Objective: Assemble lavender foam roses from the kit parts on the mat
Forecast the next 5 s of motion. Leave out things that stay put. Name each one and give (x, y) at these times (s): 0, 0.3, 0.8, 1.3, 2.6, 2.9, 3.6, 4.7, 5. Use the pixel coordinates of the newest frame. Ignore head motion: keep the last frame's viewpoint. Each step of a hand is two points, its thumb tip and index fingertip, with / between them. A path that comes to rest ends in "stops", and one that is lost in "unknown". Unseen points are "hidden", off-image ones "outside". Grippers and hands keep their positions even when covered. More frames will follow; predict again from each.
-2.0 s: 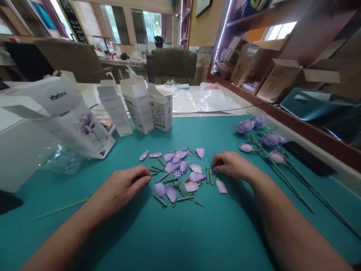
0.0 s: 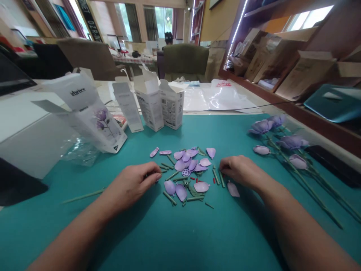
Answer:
lavender petal: (192, 153) (192, 153) (192, 153) (192, 153) (198, 150) (202, 151) stops
purple perforated wheel piece: (186, 172) (186, 172) (186, 172) (186, 172) (186, 172) (186, 172) (187, 174) (190, 166) (190, 166)
right hand: (227, 171)/(221, 174) (226, 170)/(223, 174) (216, 166)/(206, 162) (216, 167)/(204, 161) (207, 157)/(198, 151) (213, 155)/(205, 152) (199, 171)/(186, 165) (212, 187)/(198, 193) (211, 187)/(193, 185)

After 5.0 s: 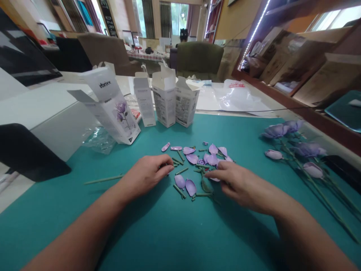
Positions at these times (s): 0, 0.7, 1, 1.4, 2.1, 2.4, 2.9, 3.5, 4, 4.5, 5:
long green stem: (112, 178) (111, 178) (112, 177) (110, 182) (111, 180) (110, 179) (112, 177) (109, 178) (113, 173) (103, 175) (97, 182)
pale pink petal: (215, 178) (214, 176) (227, 184) stops
left hand: (173, 166)/(172, 172) (174, 167)/(172, 171) (173, 166)/(171, 171) (174, 168)/(173, 173) (175, 169)/(178, 171) (174, 168)/(178, 170) (174, 169)/(178, 169) (172, 165)/(181, 162) (173, 163)/(177, 165) (166, 158)/(167, 160) (161, 152)/(162, 154)
right hand: (221, 184)/(203, 181) (233, 183)/(214, 180) (240, 182)/(229, 188) (220, 163)/(216, 168) (180, 165)/(181, 163) (179, 165)/(181, 163) (178, 166)/(179, 163) (175, 161)/(177, 164) (174, 162)/(176, 167) (206, 145)/(203, 147) (217, 155)/(216, 158)

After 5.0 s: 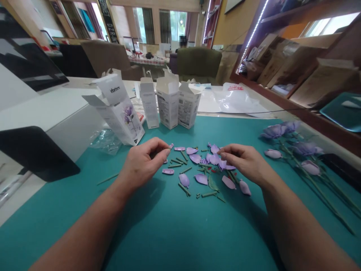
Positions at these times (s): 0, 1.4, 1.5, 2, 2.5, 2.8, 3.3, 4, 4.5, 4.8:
long green stem: (113, 177) (120, 174) (120, 173) (123, 173) (123, 173) (123, 176) (126, 177) (173, 144) (150, 142) (148, 144)
left hand: (169, 150)/(169, 153) (174, 157)/(174, 161) (174, 159)/(175, 163) (177, 163)/(179, 165) (178, 162)/(180, 165) (178, 163)/(179, 166) (180, 162)/(183, 164) (173, 150)/(179, 156) (155, 144)/(162, 158) (155, 148)/(163, 160)
right hand: (219, 154)/(218, 156) (200, 152)/(198, 152) (193, 154)/(191, 154) (186, 157)/(182, 158) (186, 157)/(182, 158) (186, 157)/(182, 159) (187, 156)/(182, 158) (178, 132)/(178, 133) (148, 127)/(146, 131) (146, 130)/(146, 134)

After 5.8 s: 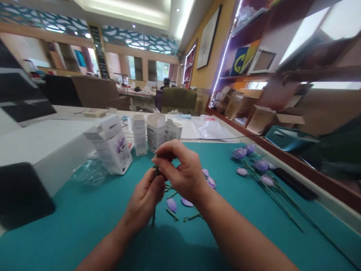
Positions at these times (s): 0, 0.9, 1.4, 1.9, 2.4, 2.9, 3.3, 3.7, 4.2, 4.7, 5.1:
long green stem: (156, 172) (160, 174) (158, 175) (160, 177) (165, 172) (175, 186) (170, 187) (111, 221) (114, 219) (166, 192) (166, 191)
left hand: (163, 174)/(164, 180) (164, 178)/(168, 183) (163, 178)/(167, 183) (166, 180)/(169, 185) (163, 179)/(171, 170) (175, 191)/(180, 190) (170, 189)/(171, 192) (167, 192)/(168, 193) (168, 194)/(169, 194) (164, 196)/(170, 190) (163, 197)/(170, 189)
right hand: (156, 159)/(157, 158) (163, 162)/(162, 160) (161, 164)/(160, 162) (164, 165)/(165, 167) (183, 158)/(177, 155) (181, 179)/(180, 182) (206, 174)/(205, 178) (204, 192)/(203, 192) (205, 188)/(204, 190) (213, 215)/(212, 219) (211, 213)/(210, 219)

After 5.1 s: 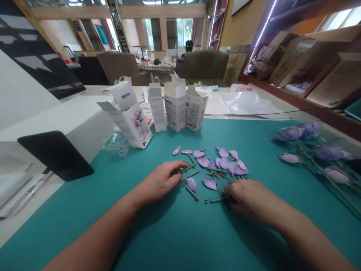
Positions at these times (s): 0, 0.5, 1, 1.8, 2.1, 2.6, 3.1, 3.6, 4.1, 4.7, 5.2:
long green stem: (185, 170) (184, 174) (184, 177) (187, 175) (186, 176) (126, 197) (132, 188) (122, 192) (118, 193) (138, 175) (134, 177)
left hand: (181, 176)/(189, 168) (177, 182)/(194, 170) (180, 182)/(195, 170) (184, 179)/(193, 173) (186, 179)/(193, 174) (192, 180)/(195, 180) (188, 176)/(187, 181) (182, 169)/(184, 170) (180, 167)/(182, 168) (183, 172)/(182, 177) (180, 171)/(180, 174)
right hand: (238, 200)/(236, 206) (216, 190)/(215, 186) (207, 183)/(210, 179) (231, 191)/(227, 193) (235, 178)/(231, 181) (232, 175)/(230, 178) (209, 192)/(199, 189) (235, 160)/(234, 164) (224, 164)/(224, 169) (243, 154)/(240, 160) (251, 151)/(250, 156)

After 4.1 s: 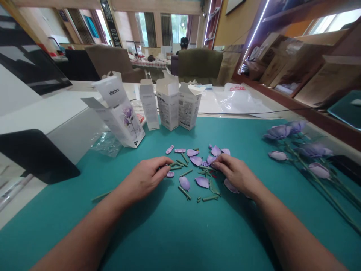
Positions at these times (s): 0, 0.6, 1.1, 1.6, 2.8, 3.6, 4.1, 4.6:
long green stem: (104, 196) (127, 176) (123, 178) (120, 183) (127, 188) (128, 189) (130, 195) (130, 197)
left hand: (171, 166)/(174, 168) (175, 171)/(175, 176) (173, 170)/(172, 174) (174, 170)/(174, 172) (186, 182)/(189, 184) (187, 185)/(186, 188) (187, 186)/(186, 190) (189, 188)/(190, 190)
right hand: (216, 163)/(216, 168) (234, 153)/(232, 159) (242, 149)/(241, 155) (245, 149)/(246, 156) (198, 177)/(195, 183) (198, 179)/(194, 186) (197, 181)/(194, 187) (196, 182)/(193, 187)

